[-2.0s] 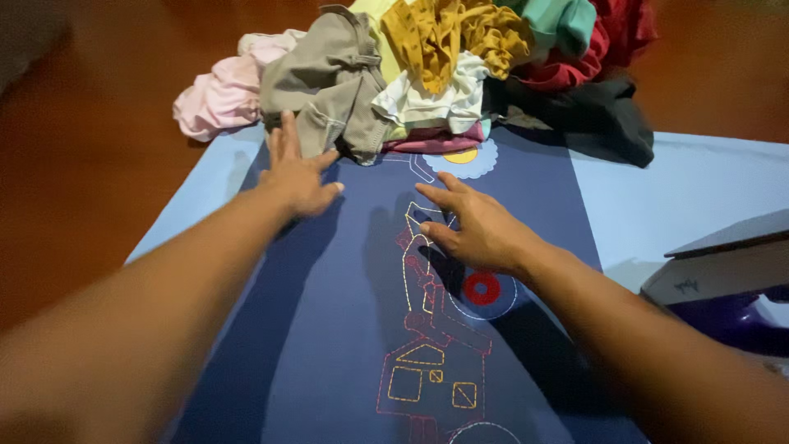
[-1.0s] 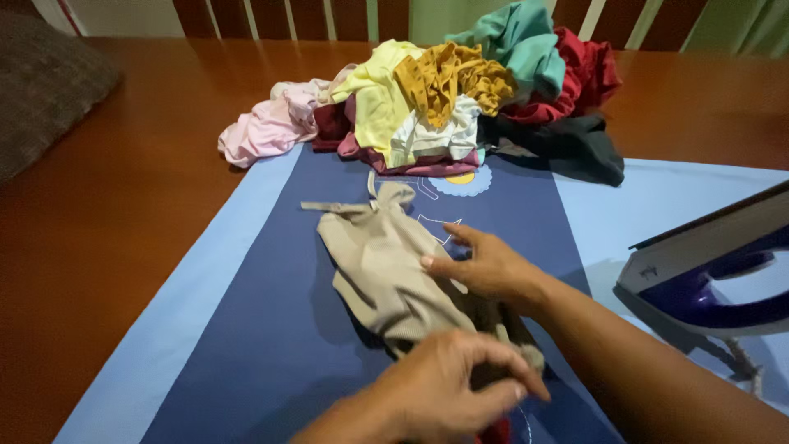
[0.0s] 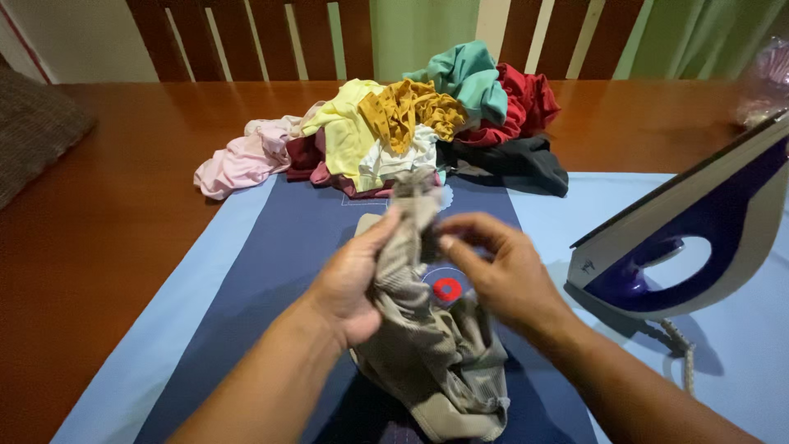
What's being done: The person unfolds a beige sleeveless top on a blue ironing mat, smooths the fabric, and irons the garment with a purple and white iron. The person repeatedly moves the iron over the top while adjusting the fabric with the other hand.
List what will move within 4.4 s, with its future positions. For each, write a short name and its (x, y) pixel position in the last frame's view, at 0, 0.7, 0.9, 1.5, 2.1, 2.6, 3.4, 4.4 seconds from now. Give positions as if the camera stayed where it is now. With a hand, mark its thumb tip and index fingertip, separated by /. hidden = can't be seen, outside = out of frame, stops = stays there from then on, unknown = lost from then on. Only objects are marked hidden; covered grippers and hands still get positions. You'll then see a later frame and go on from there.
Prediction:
beige sleeveless top: (425, 327) (416, 286) (419, 268) (443, 250) (414, 259) (419, 256) (423, 305) (397, 261)
left hand: (393, 211)/(421, 225) (414, 157)/(456, 190) (420, 227)/(412, 203) (373, 237)/(411, 247) (359, 185)/(403, 187) (342, 194)/(398, 187) (412, 190)/(434, 239) (278, 116)/(300, 126)
right hand: (443, 244)/(431, 237) (440, 229)/(429, 216) (479, 174)/(453, 175) (542, 132)/(504, 132) (447, 235)/(440, 238) (491, 188)/(418, 199) (482, 164)/(435, 143) (506, 255)/(492, 233)

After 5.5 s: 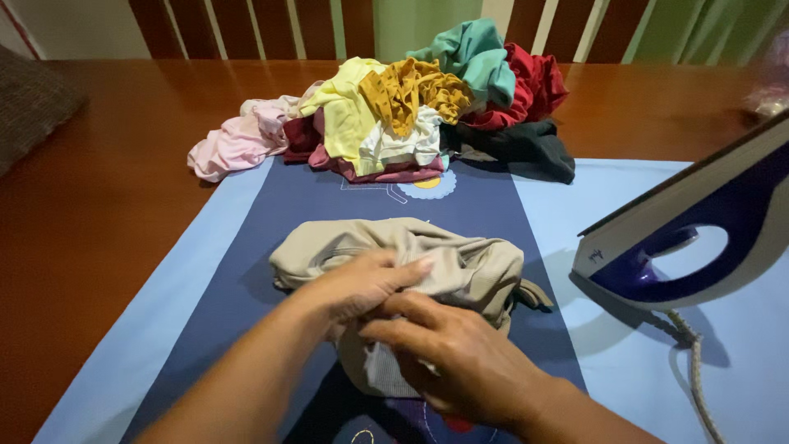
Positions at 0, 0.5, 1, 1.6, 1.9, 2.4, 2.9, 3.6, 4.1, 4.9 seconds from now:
beige sleeveless top: (407, 281) (403, 283) (401, 287) (389, 303) (393, 315) (394, 306) (412, 147) (405, 246) (424, 306) (420, 334)
left hand: (423, 263)/(427, 282) (389, 206)/(419, 201) (387, 209)/(423, 204) (307, 216)/(338, 234) (327, 302)/(316, 304) (342, 285)/(351, 283) (312, 94)/(315, 57) (304, 272)/(316, 282) (292, 337)/(262, 384) (322, 262)/(305, 243)
right hand: (417, 366)/(374, 334) (440, 266)/(422, 263) (469, 214)/(431, 219) (471, 306)/(461, 311) (493, 266)/(516, 239) (477, 234)/(467, 241) (542, 108)/(543, 87) (524, 257)/(523, 264) (574, 356)/(590, 380) (498, 244)/(502, 236)

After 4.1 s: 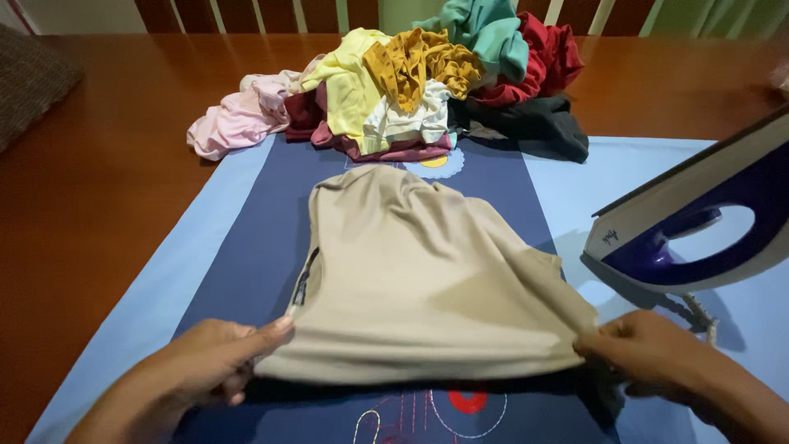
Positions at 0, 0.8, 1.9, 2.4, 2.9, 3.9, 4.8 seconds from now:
beige sleeveless top: (425, 290) (421, 318) (421, 281) (416, 280) (415, 270) (406, 301) (420, 322)
left hand: (291, 321)/(260, 367) (321, 245)/(304, 225) (286, 139)/(295, 136) (304, 197)/(301, 173) (311, 302)/(299, 308) (234, 347)/(238, 369) (313, 201)/(279, 222)
right hand: (578, 341)/(593, 366) (502, 227)/(507, 218) (542, 164)/(540, 157) (503, 201)/(495, 180) (485, 355)/(473, 310) (574, 428)/(575, 406) (454, 220)/(467, 180)

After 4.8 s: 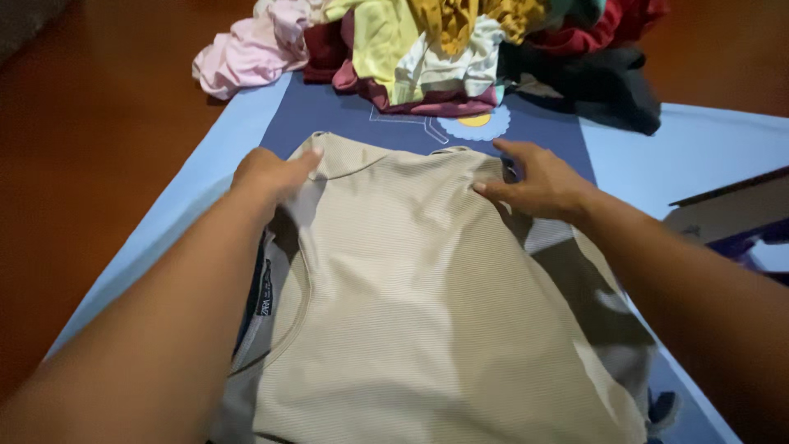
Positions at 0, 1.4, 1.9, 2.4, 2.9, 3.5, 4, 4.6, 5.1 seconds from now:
beige sleeveless top: (432, 302) (423, 305) (435, 274) (432, 275) (446, 277) (439, 273) (434, 274) (432, 278) (426, 278)
left hand: (320, 156)/(281, 177) (285, 147)/(284, 161) (297, 123)/(299, 113) (338, 178)/(334, 135) (328, 297)/(287, 237) (280, 304)/(271, 294) (302, 340)/(273, 281) (287, 373)/(306, 353) (284, 374)/(304, 344)
right hand: (483, 192)/(501, 144) (494, 203)/(514, 190) (553, 140)/(576, 124) (508, 219)/(507, 178) (608, 283)/(627, 261) (597, 289)/(607, 287) (628, 343)/(633, 326) (747, 350)/(723, 357) outside

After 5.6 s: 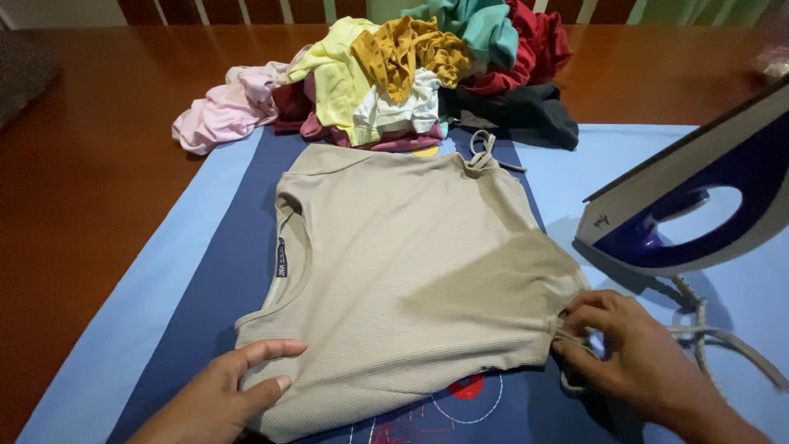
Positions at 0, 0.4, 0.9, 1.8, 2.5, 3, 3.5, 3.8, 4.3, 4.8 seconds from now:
left hand: (293, 380)/(301, 357) (290, 378)/(297, 355) (287, 375)/(298, 354) (506, 310)/(512, 282) (576, 209)/(583, 234) (592, 312)/(627, 296) (297, 339)/(233, 296) (262, 323)/(236, 321) (255, 331)/(233, 309) (319, 387)/(315, 331)
right hand: (561, 348)/(572, 343) (665, 328)/(669, 321) (716, 309)/(712, 310) (653, 306)/(618, 261) (679, 335)/(677, 337) (701, 329)/(691, 322) (555, 279)/(587, 271) (523, 290)/(541, 283) (560, 264)/(563, 260) (551, 293)/(578, 252)

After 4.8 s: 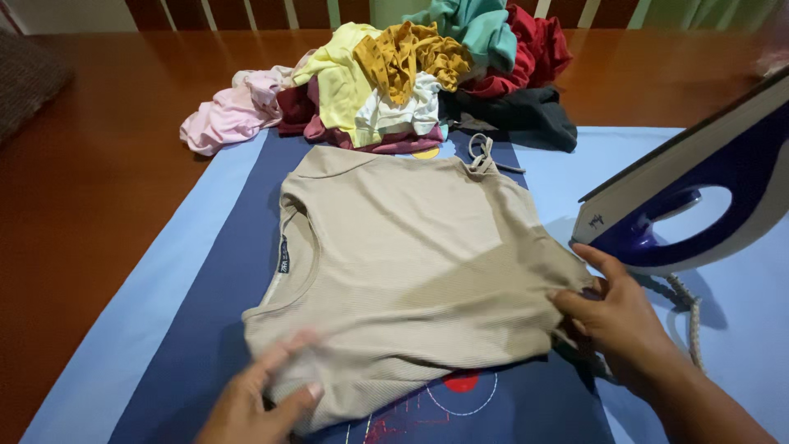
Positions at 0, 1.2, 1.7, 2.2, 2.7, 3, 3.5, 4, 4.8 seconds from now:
beige sleeveless top: (407, 277) (421, 299) (429, 306) (434, 313) (434, 315) (434, 315) (433, 311) stops
left hand: (321, 384)/(318, 329) (405, 270)/(391, 227) (326, 206)/(284, 177) (302, 190)/(287, 181) (311, 195)/(294, 183) (312, 195)/(297, 182) (311, 196)/(304, 189) (313, 187)/(293, 185) (297, 179)/(313, 152)
right hand: (552, 294)/(579, 254) (462, 247)/(455, 222) (492, 173)/(517, 177) (532, 129)/(542, 123) (519, 168)/(528, 138) (535, 185)/(544, 183) (541, 102)/(541, 106) (479, 150)/(487, 136) (481, 164)/(493, 160)

